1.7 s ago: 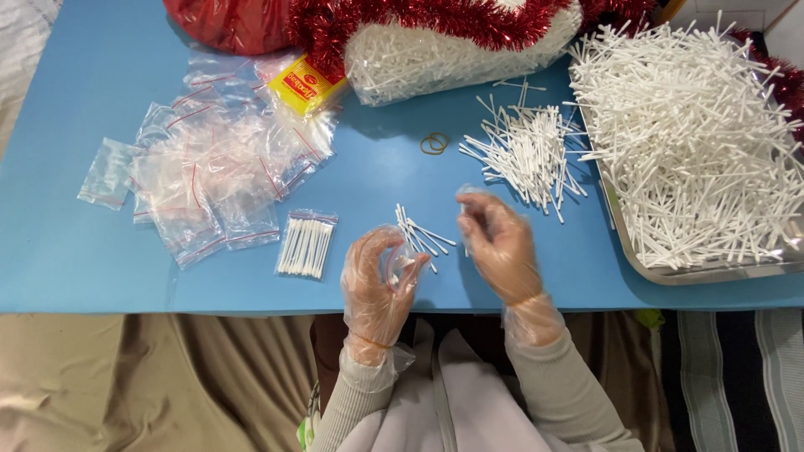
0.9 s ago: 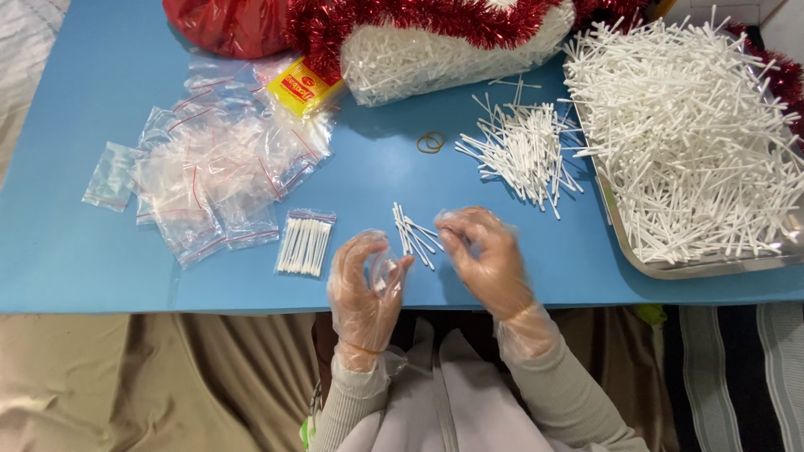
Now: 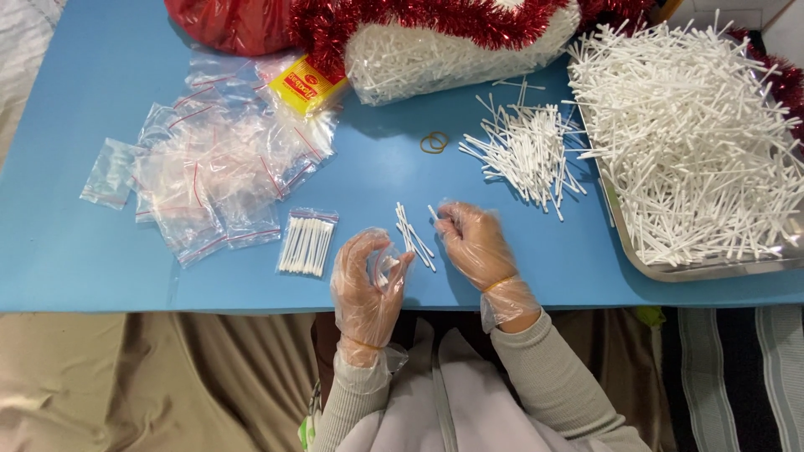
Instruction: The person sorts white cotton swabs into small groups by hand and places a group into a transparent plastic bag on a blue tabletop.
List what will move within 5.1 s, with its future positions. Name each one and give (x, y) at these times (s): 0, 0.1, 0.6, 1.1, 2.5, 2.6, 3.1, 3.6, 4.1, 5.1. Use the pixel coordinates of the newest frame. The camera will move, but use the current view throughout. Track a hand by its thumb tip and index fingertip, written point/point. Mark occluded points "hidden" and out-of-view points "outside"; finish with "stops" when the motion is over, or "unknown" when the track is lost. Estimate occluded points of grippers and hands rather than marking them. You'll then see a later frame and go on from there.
small clear zip bag with red seal: (384, 266) (386, 267) (404, 262) (409, 264) (386, 268) (390, 268) (409, 278) (375, 277) (376, 274) (432, 275)
white cotton swab: (433, 215) (434, 215) (439, 211) (458, 232) hidden hidden hidden hidden hidden hidden
white cotton swab: hidden hidden hidden (449, 236) (444, 211) (451, 205) (419, 277) hidden hidden hidden
white cotton swab: hidden hidden hidden hidden hidden hidden hidden (420, 248) (424, 227) (474, 281)
left hand: (412, 253)/(386, 245) (413, 253)/(389, 246) (432, 249)/(406, 240) (439, 251)/(413, 242) (415, 254)/(385, 244) (418, 253)/(388, 244) (435, 266)/(416, 251) (402, 259)/(372, 253) (401, 256)/(374, 249) (462, 261)/(434, 251)
right hand: (439, 222)/(437, 218) (441, 224)/(437, 218) (441, 214)/(441, 222) (459, 217)/(451, 196) (442, 212)/(441, 214) (447, 206)/(446, 196) (418, 281)/(424, 284) (420, 236)/(425, 232) (420, 227)/(427, 235) (497, 279)/(517, 269)

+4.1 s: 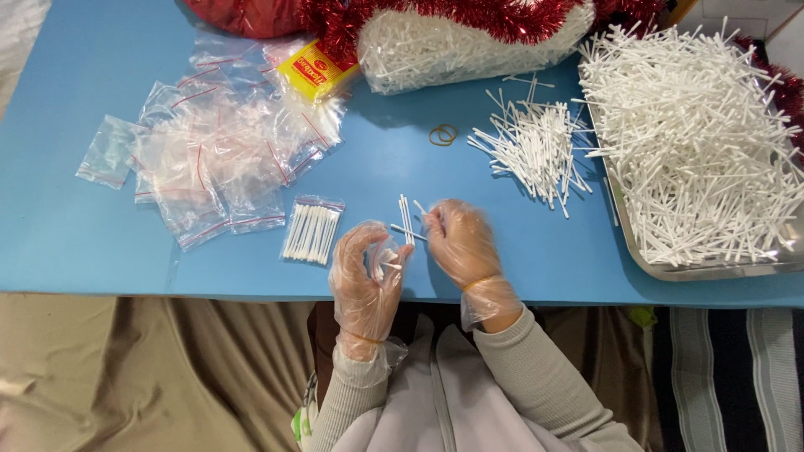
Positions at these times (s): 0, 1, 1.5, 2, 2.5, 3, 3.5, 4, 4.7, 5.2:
small clear zip bag with red seal: (384, 261) (443, 263) (426, 262) (386, 261) (414, 260) (420, 265) (374, 265) (396, 268) (431, 270) (375, 269)
white cotton swab: (430, 218) (488, 269) hidden hidden hidden hidden hidden hidden hidden hidden
white cotton swab: (422, 211) (422, 211) (422, 211) (434, 215) (477, 220) (435, 261) hidden hidden hidden hidden
white cotton swab: (410, 232) (410, 232) (410, 232) (410, 232) (410, 232) (410, 232) (409, 227) (450, 218) (451, 261) hidden
left hand: (410, 244)/(383, 236) (472, 250)/(445, 239) (453, 248)/(431, 241) (411, 245)/(388, 239) (440, 245)/(419, 237) (437, 252)/(426, 239) (396, 245)/(375, 242) (417, 247)/(398, 242) (447, 256)/(436, 243) (394, 252)/(375, 245)
right hand: (426, 218)/(432, 226) (510, 268)/(533, 257) (467, 250)/(464, 252) (438, 218)/(442, 225) (478, 211)/(479, 185) (448, 261)/(443, 258) (416, 232)/(423, 237) (443, 222)/(448, 189) (451, 256)/(451, 256) (414, 217)/(417, 216)

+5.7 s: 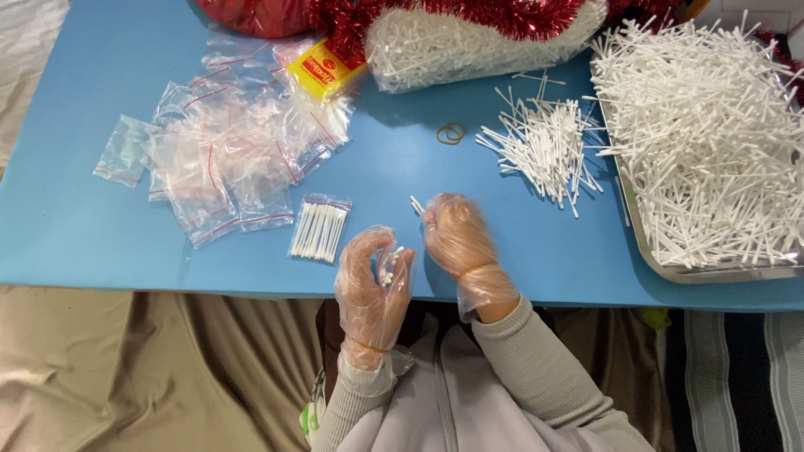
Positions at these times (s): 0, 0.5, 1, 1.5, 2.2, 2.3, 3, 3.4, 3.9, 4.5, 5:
small clear zip bag with red seal: (388, 266) (413, 265) (429, 264) (419, 263) (386, 262) (388, 262) (425, 263) (421, 268) (388, 266) (417, 267) (439, 266)
white cotton swab: (422, 211) (477, 233) (450, 258) hidden hidden hidden hidden hidden hidden hidden hidden
white cotton swab: (420, 210) (420, 210) (420, 210) (420, 210) (422, 210) (424, 210) (456, 250) (435, 258) hidden hidden hidden
white cotton swab: (417, 212) (417, 212) (417, 212) (417, 212) (417, 212) (417, 212) (417, 212) (417, 212) (427, 210) (476, 229) hidden
left hand: (409, 249)/(390, 241) (434, 248)/(416, 239) (446, 253)/(434, 237) (446, 259)/(423, 238) (411, 244)/(391, 230) (413, 244)/(394, 230) (447, 247)/(434, 234) (441, 263)/(429, 236) (415, 246)/(394, 238) (444, 249)/(424, 239) (452, 254)/(447, 229)
right hand: (427, 216)/(432, 222) (483, 222)/(486, 200) (453, 265)/(446, 253) (440, 265)/(431, 261) (430, 215)/(437, 222) (431, 214)/(437, 222) (458, 247)/(463, 243) (438, 259)/(431, 249) (424, 212)/(431, 214) (488, 213)/(491, 203) (448, 265)/(447, 260)

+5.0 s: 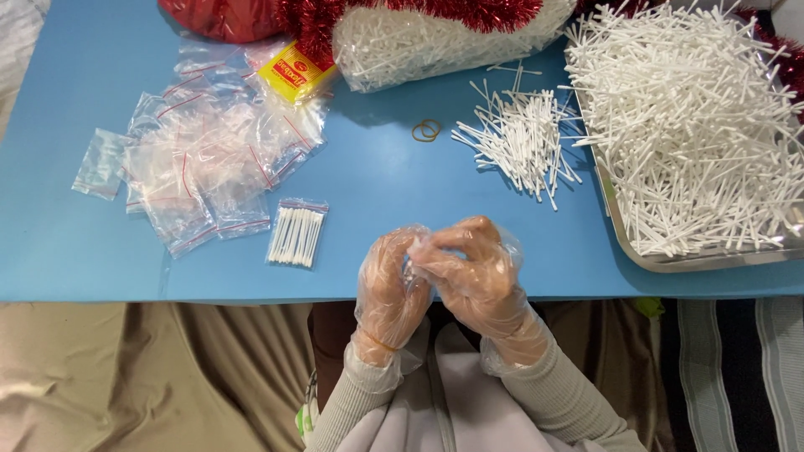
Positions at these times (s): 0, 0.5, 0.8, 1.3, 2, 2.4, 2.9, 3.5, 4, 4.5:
small clear zip bag with red seal: (411, 265) (411, 254) (427, 218) (431, 230) (438, 247) (443, 234) (428, 237) (430, 244) (433, 254) (429, 262)
left hand: (423, 252)/(417, 228) (447, 255)/(438, 225) (432, 240)/(421, 240) (430, 241)/(432, 252) (456, 270)/(440, 268) (443, 238)/(442, 249) (446, 228)/(444, 240) (439, 234)/(437, 254) (445, 238)/(441, 256) (451, 242)/(440, 260)
right hand: (412, 265)/(410, 260) (425, 250)/(428, 242) (443, 225)/(454, 227) (413, 251)/(434, 243) (443, 263)/(445, 260) (441, 246)/(451, 242) (423, 255)/(438, 250) (453, 232)/(442, 208) (444, 240)/(432, 233) (449, 248)/(437, 238)

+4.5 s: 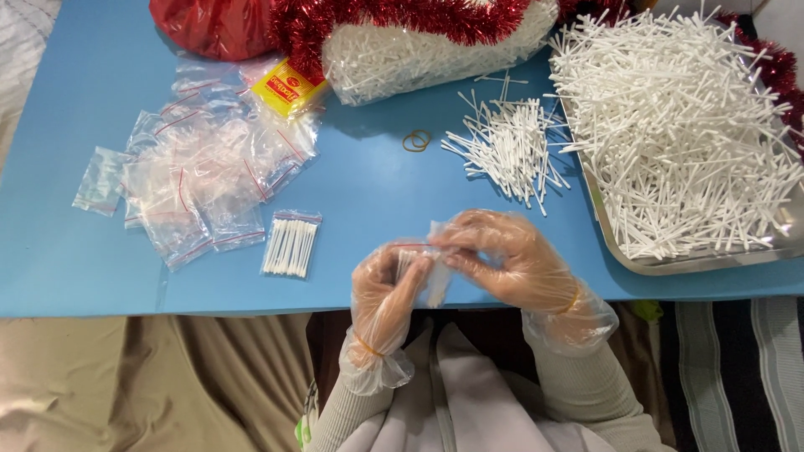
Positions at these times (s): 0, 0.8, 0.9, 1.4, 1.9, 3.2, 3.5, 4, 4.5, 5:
small clear zip bag with red seal: (422, 269) (420, 268) (422, 268) (429, 269) (436, 258) (443, 251) (445, 255) (450, 256) (442, 250) (432, 257)
left hand: (444, 249)/(434, 267) (433, 245)/(430, 258) (432, 242)/(431, 257) (437, 246)/(436, 251) (425, 248)/(426, 252) (420, 242)/(421, 243) (432, 243)/(432, 248) (440, 243)/(440, 247) (448, 252)/(443, 250) (432, 252)/(430, 271)
right hand: (441, 254)/(429, 245) (442, 257)/(436, 255) (444, 252)/(438, 248) (442, 259)/(434, 260) (448, 242)/(444, 242) (453, 234)/(457, 240) (455, 234)/(461, 243) (450, 237)/(456, 245) (457, 233)/(459, 230) (432, 249)/(438, 249)

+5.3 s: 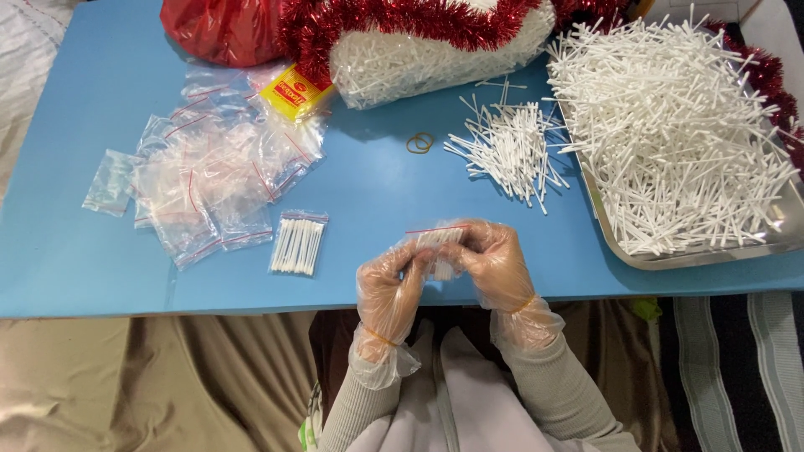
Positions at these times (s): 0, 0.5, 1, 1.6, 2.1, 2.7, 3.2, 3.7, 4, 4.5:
small clear zip bag with red seal: (436, 251) (438, 250) (421, 245) (324, 240) (307, 234) (312, 229) (353, 213) stops
left hand: (439, 241)/(443, 253) (442, 241)/(445, 239) (417, 247)/(418, 246) (313, 260)/(295, 231) (313, 266)/(297, 220) (312, 262)/(293, 216) (358, 257)/(336, 201) (515, 186)/(508, 155) (508, 180)/(507, 165) (512, 180)/(509, 178)
right hand: (431, 245)/(440, 243) (439, 232)/(442, 231) (422, 229)/(426, 218) (345, 237)/(350, 193) (318, 284)/(306, 230) (320, 284)/(307, 224) (453, 229)/(456, 197) (523, 181)/(521, 164) (517, 186)/(509, 169) (524, 176)/(517, 176)

